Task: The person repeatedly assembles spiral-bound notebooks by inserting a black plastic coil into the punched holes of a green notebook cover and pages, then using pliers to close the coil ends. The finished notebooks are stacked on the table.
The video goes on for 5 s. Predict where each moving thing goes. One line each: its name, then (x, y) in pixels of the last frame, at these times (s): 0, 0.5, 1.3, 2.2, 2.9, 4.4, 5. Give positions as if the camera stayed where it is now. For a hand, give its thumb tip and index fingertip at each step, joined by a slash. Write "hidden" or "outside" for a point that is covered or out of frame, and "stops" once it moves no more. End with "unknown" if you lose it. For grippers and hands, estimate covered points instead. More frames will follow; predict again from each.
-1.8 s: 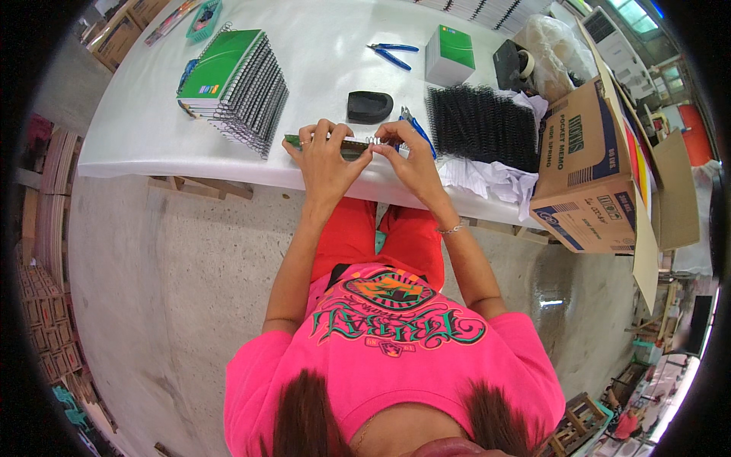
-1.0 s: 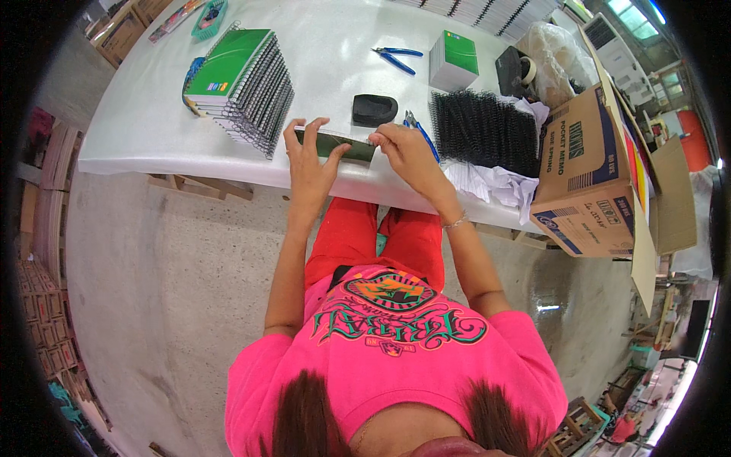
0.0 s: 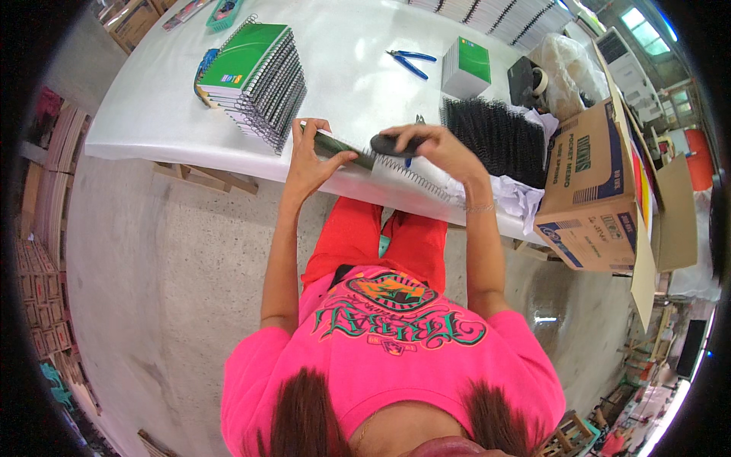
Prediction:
green notebook: (339, 149) (348, 152) (348, 151) (365, 154) (364, 150) (365, 135) (365, 132)
black spiral coil: (411, 175) (403, 176) (383, 168) (398, 148) (378, 148) (369, 124) (366, 122)
black rubber pad: (395, 145) (401, 145) (386, 145) (387, 121) (374, 131) (381, 113) (381, 113)
blue-handled pliers: (417, 130) (417, 130) (417, 130) (417, 130) (417, 130) (355, 173) (348, 187)
left hand: (354, 158)/(325, 131) (358, 162)/(333, 133) (362, 161)/(324, 107) (343, 142)/(338, 122) (344, 143)/(347, 117) (336, 140)/(335, 128) (330, 145)/(335, 129)
right hand: (403, 150)/(398, 148) (423, 161)/(397, 152) (404, 159)/(400, 154) (408, 117)/(396, 118) (383, 143)/(385, 137) (358, 188)/(360, 148) (353, 184)/(344, 159)

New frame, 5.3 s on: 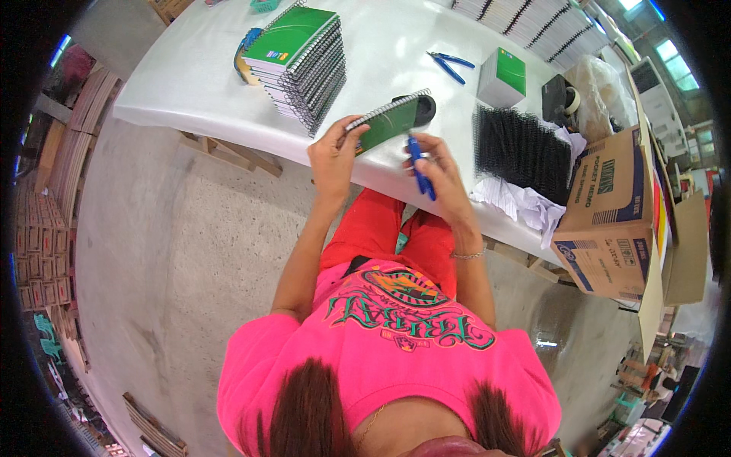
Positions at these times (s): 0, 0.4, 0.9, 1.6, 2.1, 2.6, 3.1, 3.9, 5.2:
green notebook: (384, 123) (304, 16) (287, 19) (297, 38) (289, 33) stops
green notebook: (511, 71) (511, 71) (511, 71) (511, 71) (512, 70) (465, 110) (402, 135) (400, 143) (395, 141)
black spiral coil: (387, 107) (250, 1) (305, 12) (314, 44) stops
black spiral coil: hidden hidden hidden hidden hidden hidden hidden (561, 162) (455, 159)
blue-handled pliers: (419, 163) (457, 117) (446, 124) stops
left hand: (361, 128)/(359, 115) (248, 11)/outside outside (336, 9)/(345, 20) (397, 54)/(416, 52) (437, 99)/(457, 88) (374, 130)/(385, 121) (416, 155)/(400, 132) (427, 153)/(404, 133)
right hand: (416, 161)/(412, 139) (447, 120)/(463, 108) (444, 130)/(450, 116) (449, 129)/(455, 115) (516, 81)/(516, 87) (489, 121)/(482, 103) (525, 167)/(536, 165) (556, 159)/(557, 152) (438, 148)/(442, 145)

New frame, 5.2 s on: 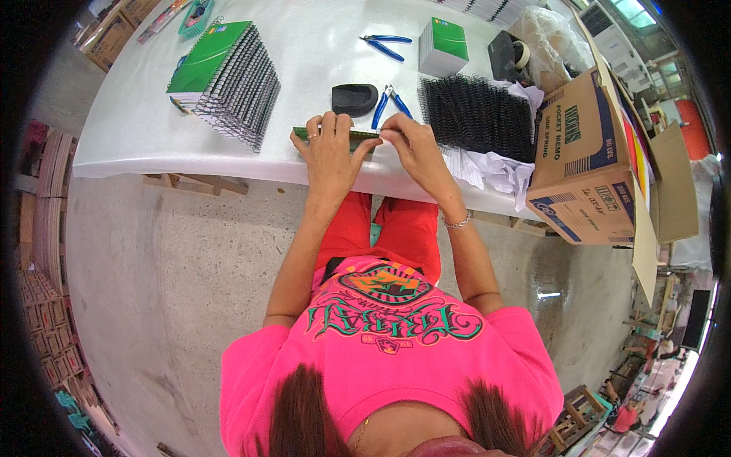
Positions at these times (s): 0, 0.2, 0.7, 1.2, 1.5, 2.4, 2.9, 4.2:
green notebook: (336, 138) (334, 138) (331, 150) (311, 141) (324, 144) (344, 147) (345, 149) (343, 153)
black spiral coil: (404, 141) (403, 137) (398, 153) (385, 149) (396, 166) (382, 171) (369, 162) (360, 159)
black rubber pad: (354, 99) (354, 99) (354, 99) (353, 100) (385, 122) (397, 138) (379, 155) (353, 142)
left hand: (375, 141)/(348, 126) (363, 137)/(345, 126) (343, 154)/(321, 133) (320, 147)/(294, 127) (330, 150)/(309, 124) (351, 159)/(325, 105) stops
right hand: (385, 134)/(388, 130) (381, 132)/(385, 128) (369, 144)/(368, 136) (350, 117)/(355, 99) (403, 133)/(399, 135) (404, 147)/(409, 148) (398, 165)/(401, 161) (368, 151)/(374, 148)

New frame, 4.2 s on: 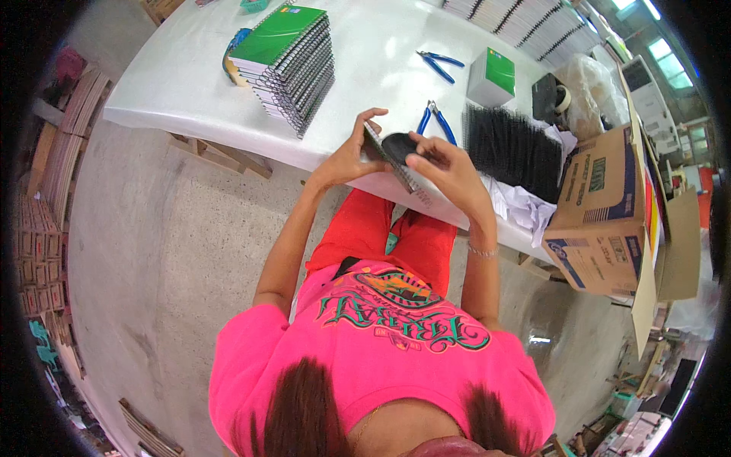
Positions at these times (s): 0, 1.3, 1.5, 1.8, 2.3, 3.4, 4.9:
green notebook: (384, 158) (387, 128) (386, 129) (389, 127) (390, 131) (304, 20) (279, 31)
black spiral coil: (399, 167) (393, 114) (392, 115) (393, 116) (394, 120) (264, 6) (262, 15)
black rubber pad: (401, 149) (402, 108) stops
blue-handled pliers: (434, 118) (456, 116) (447, 133) (366, 166) (363, 165) (440, 108) (434, 114)
left hand: (390, 170)/(380, 109) (359, 125)/(360, 118) (361, 129)/(359, 120) (358, 134)/(361, 119) (356, 137)/(363, 121) (261, 28)/(245, 17) (218, 36)/(247, 33)
right hand: (410, 161)/(415, 160) (445, 126)/(466, 109) (433, 144)/(454, 113) (365, 182)/(371, 144) (365, 180)/(369, 144) (431, 116)/(448, 101) (425, 119)/(439, 105)

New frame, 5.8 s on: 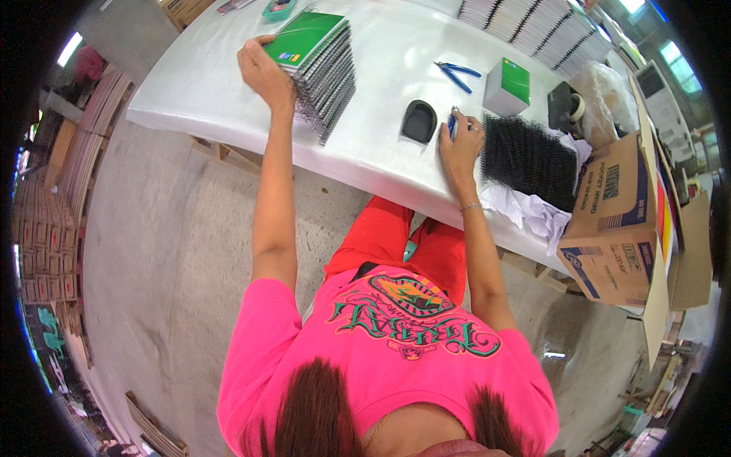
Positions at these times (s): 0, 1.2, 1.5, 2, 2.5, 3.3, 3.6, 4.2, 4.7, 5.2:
green notebook: (515, 80) (423, 145) (402, 155) (400, 161) (401, 161) (397, 160) (400, 159) (398, 159) (402, 156) (405, 153)
black spiral coil: (288, 23) (274, 34) stops
black spiral coil: hidden hidden hidden hidden hidden hidden hidden (566, 182) (470, 171) (469, 176)
left hand: (252, 42)/(273, 41) (419, 140)/(429, 130) (398, 147)/(406, 140) (395, 154)/(403, 146) (398, 156)/(405, 146) (445, 177)/(419, 150) (446, 171)/(418, 149) (440, 168)/(419, 151) (442, 168)/(424, 150) (443, 169)/(431, 154)
right hand: (443, 126)/(455, 112) (493, 146)/(494, 142) (513, 165)/(523, 168) (517, 168)/(530, 166) (543, 185)/(556, 182) (545, 188)/(551, 188) (554, 185)/(557, 186) (574, 181)/(573, 175) (460, 167)/(464, 160) (459, 166)/(454, 164)

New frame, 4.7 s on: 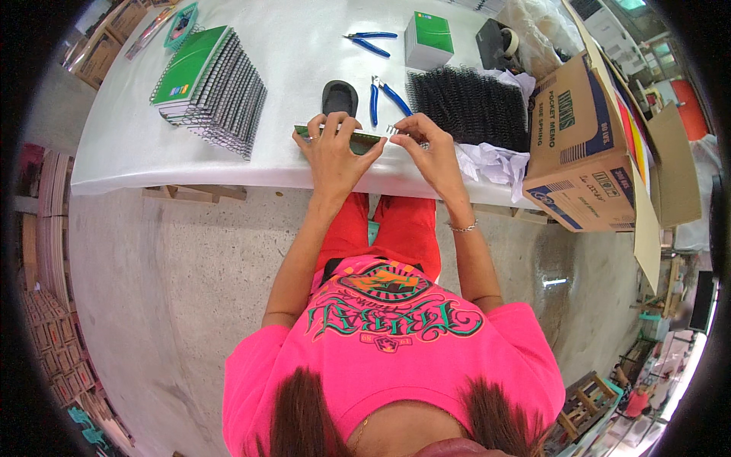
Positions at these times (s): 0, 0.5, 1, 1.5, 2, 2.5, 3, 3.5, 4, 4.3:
green notebook: (339, 139) (340, 136) (342, 137) (338, 138) (340, 147) (320, 152) (349, 148) stops
black spiral coil: (409, 138) (409, 144) (403, 139) (398, 138) (394, 150) (379, 171) (394, 165) (389, 173) (386, 167) (386, 168)
black rubber pad: (339, 99) (339, 99) (339, 99) (339, 99) (339, 99) (359, 120) (404, 149) (393, 151) (402, 155) (400, 155)
left hand: (379, 142)/(355, 130) (380, 144)/(363, 132) (381, 145)/(364, 132) (367, 144)/(348, 121) (339, 147)/(315, 127) (335, 160)/(298, 128) (358, 159)/(329, 123) (357, 160)/(332, 125) (356, 163)/(338, 122) (359, 161)/(324, 99)
right hand: (397, 137)/(399, 128) (395, 137)/(390, 135) (383, 139)/(388, 132) (379, 135)/(386, 130) (373, 144)/(371, 140) (369, 133)/(375, 129) (409, 162)/(416, 162) (408, 163)/(411, 164) (402, 171)/(407, 165) (414, 155)/(411, 157)

